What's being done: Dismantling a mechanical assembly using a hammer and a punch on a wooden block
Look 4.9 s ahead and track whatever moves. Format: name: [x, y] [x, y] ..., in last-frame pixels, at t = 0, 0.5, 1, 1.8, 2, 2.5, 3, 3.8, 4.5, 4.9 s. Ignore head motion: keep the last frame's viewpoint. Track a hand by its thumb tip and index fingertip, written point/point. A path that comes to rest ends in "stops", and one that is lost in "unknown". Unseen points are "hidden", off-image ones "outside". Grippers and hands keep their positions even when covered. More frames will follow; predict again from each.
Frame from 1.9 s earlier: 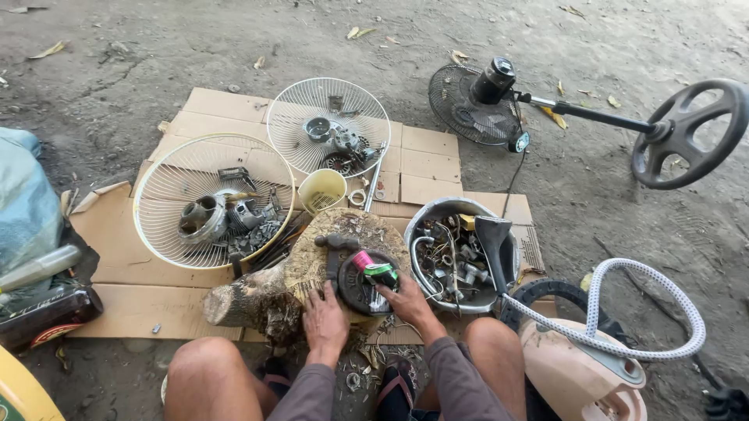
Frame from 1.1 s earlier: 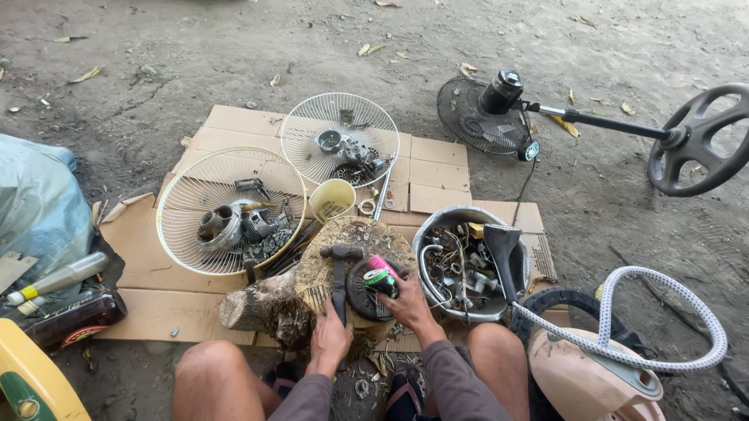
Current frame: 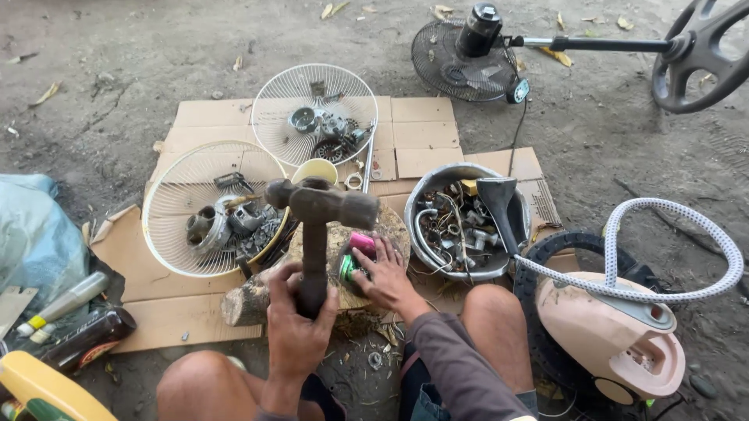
ball-peen hammer: [315, 234] [323, 260] [338, 244] [336, 268] [349, 280] [338, 295] [353, 277] [348, 280] [343, 272] [325, 256]
green drink can: [350, 269] [353, 281] [359, 271] [361, 276] [343, 260] [370, 279] [356, 273] [367, 270] stops
pink spray can: [363, 243] [368, 243] [372, 242] [379, 248] [376, 239] [381, 246] [384, 249] [383, 242] stops
left hand: [333, 294]/[302, 265] [340, 308]/[307, 269] [348, 292]/[329, 270] [340, 306]/[306, 289] [347, 311]/[339, 296] [351, 316]/[352, 310] [355, 308]/[347, 293] [353, 308]/[349, 307] [346, 305]/[346, 307] [332, 291]/[316, 272]
right hand: [355, 271]/[356, 248] [353, 289]/[382, 235] [359, 295]/[365, 237] [368, 298]/[366, 250] [366, 291]/[368, 247] [366, 297]/[373, 256] [365, 296]/[375, 258] [365, 291]/[376, 256] [365, 288]/[372, 253] [358, 290]/[373, 255]

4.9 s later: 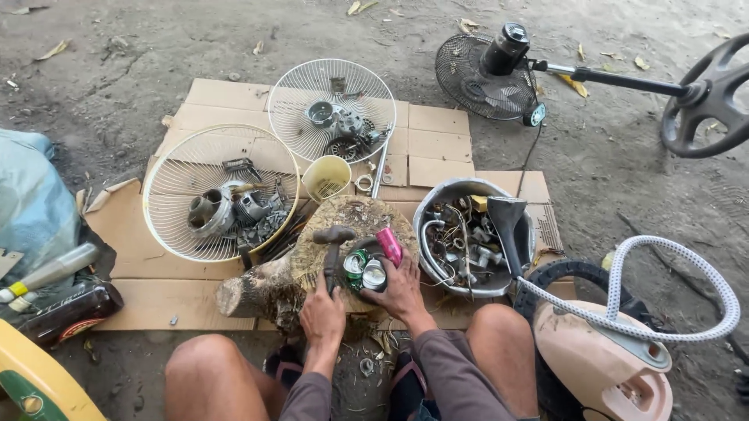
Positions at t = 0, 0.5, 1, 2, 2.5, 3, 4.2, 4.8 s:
ball-peen hammer: [331, 255] [340, 250] [340, 250] [340, 250] [336, 265] [374, 268] [373, 289] [370, 276]
green drink can: [365, 271] [367, 284] [246, 161] stops
pink spray can: [390, 244] [372, 252] [365, 251] [388, 268] [390, 264] stops
left hand: [336, 291]/[321, 270] [355, 271]/[354, 263] [336, 273]/[321, 265] [346, 301]/[328, 273] [353, 283]/[333, 275] [374, 308]/[367, 310] [372, 321]/[367, 322] [373, 312]/[368, 302]
right hand: [362, 293]/[380, 259] [355, 307]/[360, 270] [371, 272]/[363, 268] [391, 287]/[397, 263] [398, 285]/[400, 266] [406, 279]/[410, 261] [404, 278]/[404, 256] [416, 280]/[409, 264]

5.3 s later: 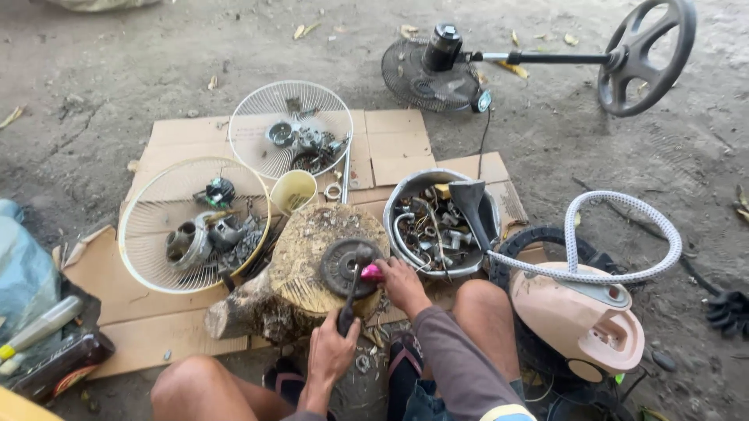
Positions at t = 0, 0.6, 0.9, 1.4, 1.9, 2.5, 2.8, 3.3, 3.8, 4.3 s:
ball-peen hammer: [355, 287] [367, 288] [357, 280] [346, 285] [351, 288] [353, 293] [358, 285] [337, 282] [348, 285] [342, 283]

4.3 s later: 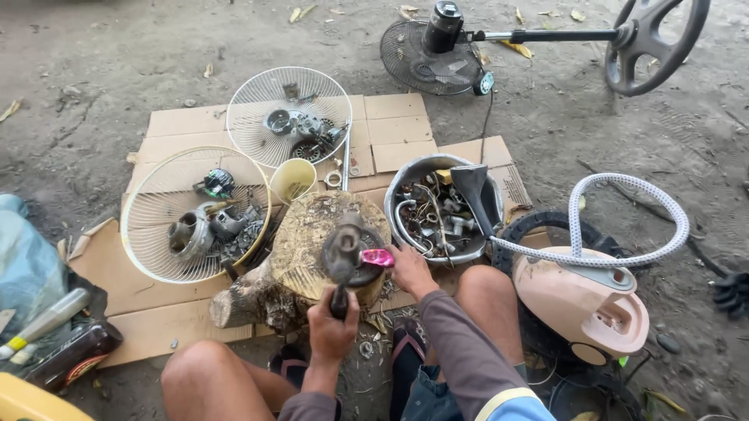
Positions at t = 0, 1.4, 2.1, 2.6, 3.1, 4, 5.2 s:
left hand: [354, 294]/[349, 300] [343, 309]/[344, 316] [347, 307]/[349, 311] [349, 299]/[346, 304] [348, 292]/[346, 301] [354, 296]/[352, 294] [354, 314]/[353, 323]
right hand: [395, 267]/[385, 247] [394, 263]/[388, 244] [382, 266]/[383, 246] [378, 267]/[379, 246] [380, 263]/[382, 242] [393, 267]/[386, 251] [397, 261]/[394, 247]

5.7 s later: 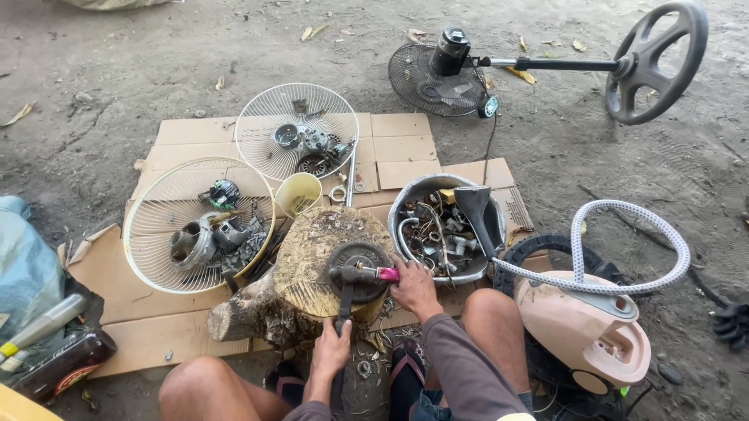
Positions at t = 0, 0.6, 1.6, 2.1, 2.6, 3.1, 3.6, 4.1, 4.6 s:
ball-peen hammer: [348, 295] [348, 300] [351, 296] [351, 291] [350, 274] [352, 299] [356, 293] stops
pink spray can: [387, 274] [390, 274] [425, 288] [411, 283] [372, 280] [335, 276] [244, 200] stops
left hand: [346, 323]/[340, 326] [350, 332]/[334, 322] [350, 333]/[335, 317] [349, 327]/[337, 312] [363, 296]/[356, 283] [333, 284]/[321, 276] [335, 280]/[324, 269] [393, 275]/[388, 255] [439, 286]/[438, 279]
right hand: [397, 284]/[392, 258] [382, 276]/[377, 260] [404, 246]/[403, 251] [388, 243]/[397, 227] [360, 282]/[358, 267] [348, 292]/[347, 264] [346, 290]/[341, 281] [423, 220]/[419, 216] [452, 270]/[454, 261]

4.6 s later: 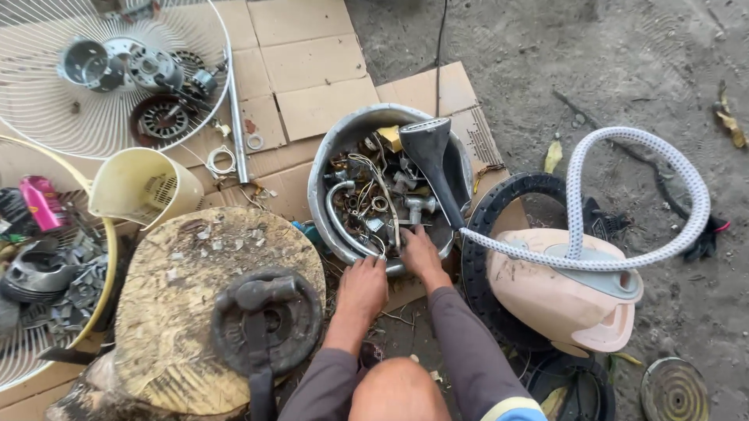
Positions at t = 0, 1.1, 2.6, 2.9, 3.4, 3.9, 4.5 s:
ball-peen hammer: [259, 339] [259, 339] [263, 326] [251, 332] [237, 340] [238, 343] [245, 331]
metal faucet fitting: [419, 208] [357, 225] [309, 287] [311, 289] [301, 287] stops
left hand: [382, 278]/[381, 267] [359, 250]/[362, 265] [283, 387]/[243, 355] [258, 384]/[231, 361] [235, 399]/[219, 378] [252, 399]/[229, 373] [254, 389]/[234, 375]
right hand: [397, 247]/[399, 233] [360, 225]/[357, 228] [308, 306]/[311, 279] [317, 313]/[322, 289] [307, 310]/[308, 290] [304, 298]/[313, 286] [307, 309]/[308, 280]

